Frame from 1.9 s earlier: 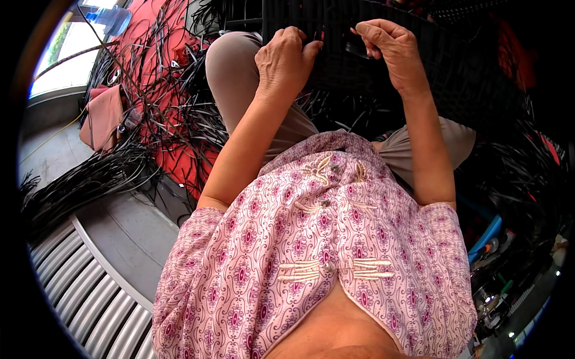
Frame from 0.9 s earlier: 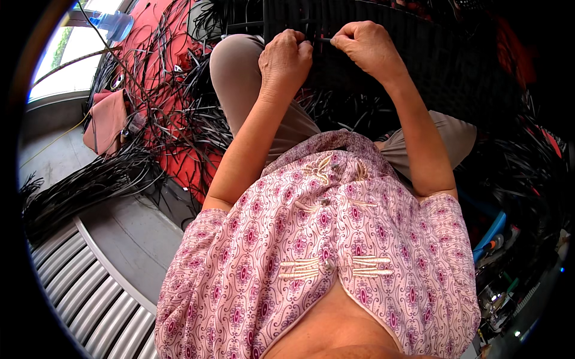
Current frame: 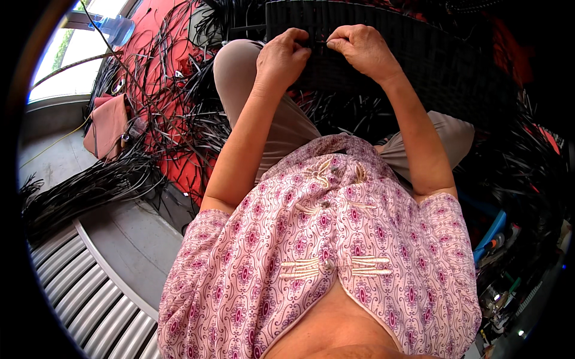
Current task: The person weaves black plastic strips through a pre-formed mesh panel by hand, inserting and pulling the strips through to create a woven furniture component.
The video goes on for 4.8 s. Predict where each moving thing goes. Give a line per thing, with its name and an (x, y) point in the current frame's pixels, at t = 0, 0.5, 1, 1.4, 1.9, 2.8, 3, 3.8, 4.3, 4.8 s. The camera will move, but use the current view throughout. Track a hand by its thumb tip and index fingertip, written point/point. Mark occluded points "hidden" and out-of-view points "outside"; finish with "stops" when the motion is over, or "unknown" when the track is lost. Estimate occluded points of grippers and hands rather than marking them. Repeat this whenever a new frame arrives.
black woven panel: (407, 61) (406, 59) (402, 58) (394, 52) (399, 51) (400, 53) (400, 53) (398, 53) (400, 57) (404, 59)
black plastic strip: (319, 42) (319, 44) (313, 49) (275, 44) (296, 41) (289, 42) (288, 42) (266, 42) (255, 45) (244, 41)
left hand: (306, 51)/(303, 38) (311, 48)/(309, 39) (272, 50)/(271, 49) (264, 42)/(266, 39) (291, 46)/(278, 46) (280, 48)/(277, 41) (279, 49)/(281, 38) (255, 40)/(250, 38) (236, 39)/(233, 40) (227, 41)/(225, 42)
right hand: (329, 42)/(331, 38) (333, 44)/(330, 41) (315, 57)/(312, 38) (283, 46)/(279, 39) (303, 40)/(302, 38) (298, 45)/(295, 39) (297, 46)/(295, 38) (297, 42)/(302, 28) (334, 70)/(341, 48) (331, 67)/(338, 50)

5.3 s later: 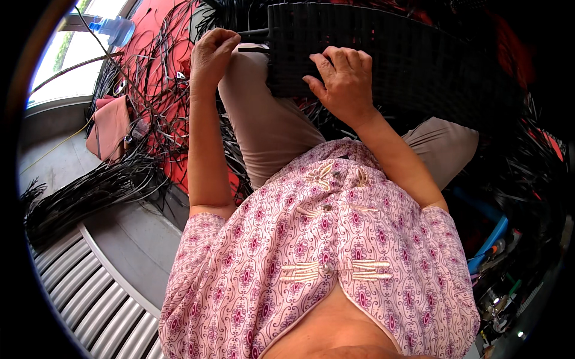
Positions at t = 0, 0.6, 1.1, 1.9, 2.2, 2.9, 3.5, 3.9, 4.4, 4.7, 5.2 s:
black woven panel: (400, 61) (407, 68) (415, 58) (427, 50) (401, 44) (374, 40) (407, 51) (410, 55) (406, 56) (385, 50) (405, 59)
left hand: (236, 38)/(234, 38) (308, 90)/(300, 53) (300, 82)/(305, 42) (253, 54)/(265, 18) (233, 46)/(244, 11) (227, 50)/(237, 11) (244, 41)/(239, 11) (243, 42)/(238, 15) (251, 39)/(241, 16) (304, 28)/(294, 6) (436, 96)/(436, 65)
right hand: (311, 78)/(317, 57) (367, 115)/(378, 71) (394, 99)/(412, 57) (404, 88)/(424, 60) (384, 88)/(410, 60) (434, 92)/(459, 81) (466, 109)/(482, 108) (486, 121)/(493, 124) (500, 113)/(498, 113) (498, 114)/(495, 112) (486, 115)/(483, 110)

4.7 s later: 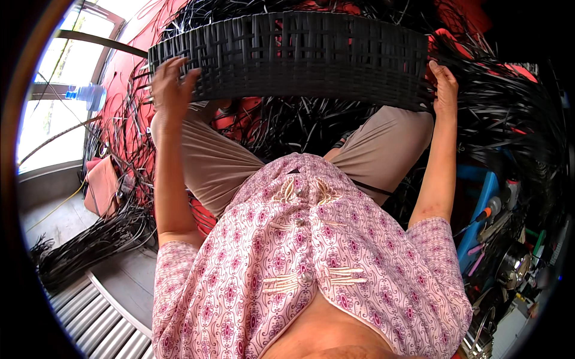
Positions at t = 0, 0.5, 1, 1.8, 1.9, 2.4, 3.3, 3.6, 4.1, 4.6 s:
black woven panel: (287, 56) (290, 56) (290, 55) (280, 57) (280, 54) (275, 53) (287, 60) (278, 59) (271, 59) (270, 59)
left hand: (197, 71)/(185, 56) (324, 74)/(311, 45) (363, 80)/(352, 52) (255, 76)/(236, 55) (243, 74)/(223, 58) (215, 67)/(192, 59) (172, 69)/(164, 80) (163, 63)/(153, 73) (204, 63)/(188, 61) (249, 73)/(232, 57)
right hand: (429, 63)/(428, 63) (412, 69)/(411, 67) (411, 54)/(410, 59) (420, 59)/(418, 57) (420, 58)/(417, 57) (421, 59)/(415, 58) (408, 66)/(405, 69) (404, 67)/(400, 72) (403, 69)/(398, 71) (403, 70)/(398, 79)

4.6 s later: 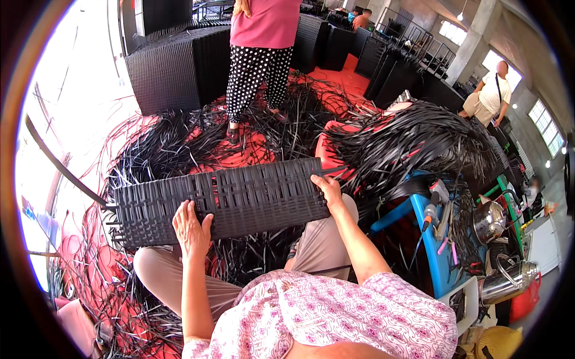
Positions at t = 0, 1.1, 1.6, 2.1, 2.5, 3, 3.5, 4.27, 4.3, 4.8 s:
black woven panel: (220, 203) (226, 203) (228, 207) (235, 205) (241, 205) (252, 201) (274, 190) (260, 187) (258, 179) (221, 157)
left hand: (209, 216)/(192, 205) (240, 220)/(216, 202) (278, 234)/(265, 210) (273, 234)/(264, 212) (273, 234)/(262, 211) (271, 233)/(259, 211) (285, 214)/(280, 192) (278, 213)/(267, 178) (276, 208)/(266, 172) (284, 157)/(273, 129)
right hand: (314, 175)/(314, 184) (322, 176)/(318, 178) (322, 179)/(319, 180) (346, 179)/(333, 187) (356, 169)/(343, 178) (336, 197)/(334, 192) (372, 240)/(371, 240) (363, 247)/(363, 247) (359, 241)/(359, 242) (306, 214)/(304, 213)

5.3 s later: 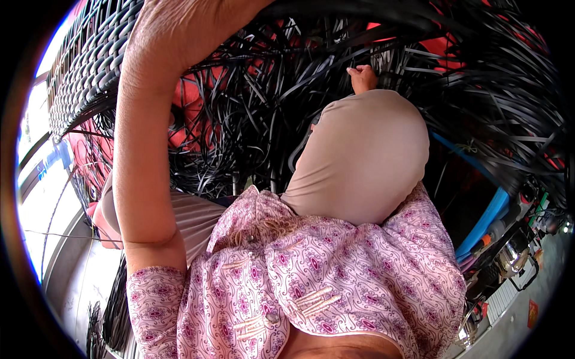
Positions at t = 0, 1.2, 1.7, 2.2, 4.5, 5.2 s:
black woven panel: (103, 49) outside (168, 0) outside (207, 64) (199, 64)
black plastic strip: hidden (420, 81) (381, 69) (354, 63) hidden (400, 183)
left hand: outside (305, 5)/outside outside outside (315, 143)/(308, 93) (309, 230)/(318, 148)
right hand: (348, 69)/(357, 67) (420, 88)/(415, 82) (442, 79)/(472, 79) (353, 68)/(353, 66) unknown

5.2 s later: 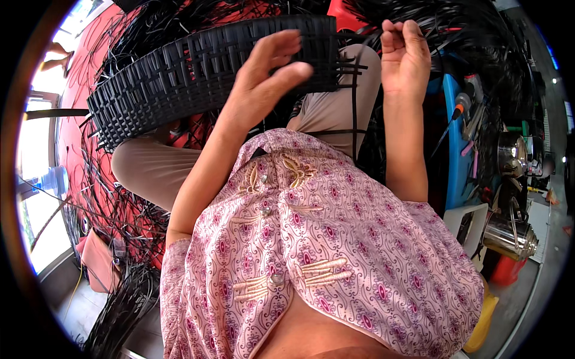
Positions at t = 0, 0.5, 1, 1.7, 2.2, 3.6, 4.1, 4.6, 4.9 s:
black woven panel: (208, 70) (208, 70) (208, 70) (208, 70) (208, 70) (220, 66) (220, 65) (217, 59) (217, 59)
black plastic strip: (357, 76) (381, 65) (339, 96) (329, 123) (318, 109) (326, 52) (317, 54) (296, 40) (289, 47)
left hand: (303, 66)/(298, 34) (275, 73)/(278, 67) (200, 91)/(206, 85) (290, 118)/(279, 120) (302, 107)/(300, 108) (307, 59)/(301, 51) (301, 57)/(292, 55) (285, 40)/(280, 43) (272, 34)/(271, 35)
right hand: (410, 23)/(406, 24) (455, 62)/(452, 65) (418, 108)/(411, 112) (372, 120)/(371, 128) (333, 114)/(333, 109) (330, 52)/(331, 52) (324, 53)/(327, 52) (306, 46)/(305, 39) (306, 49)/(301, 52)

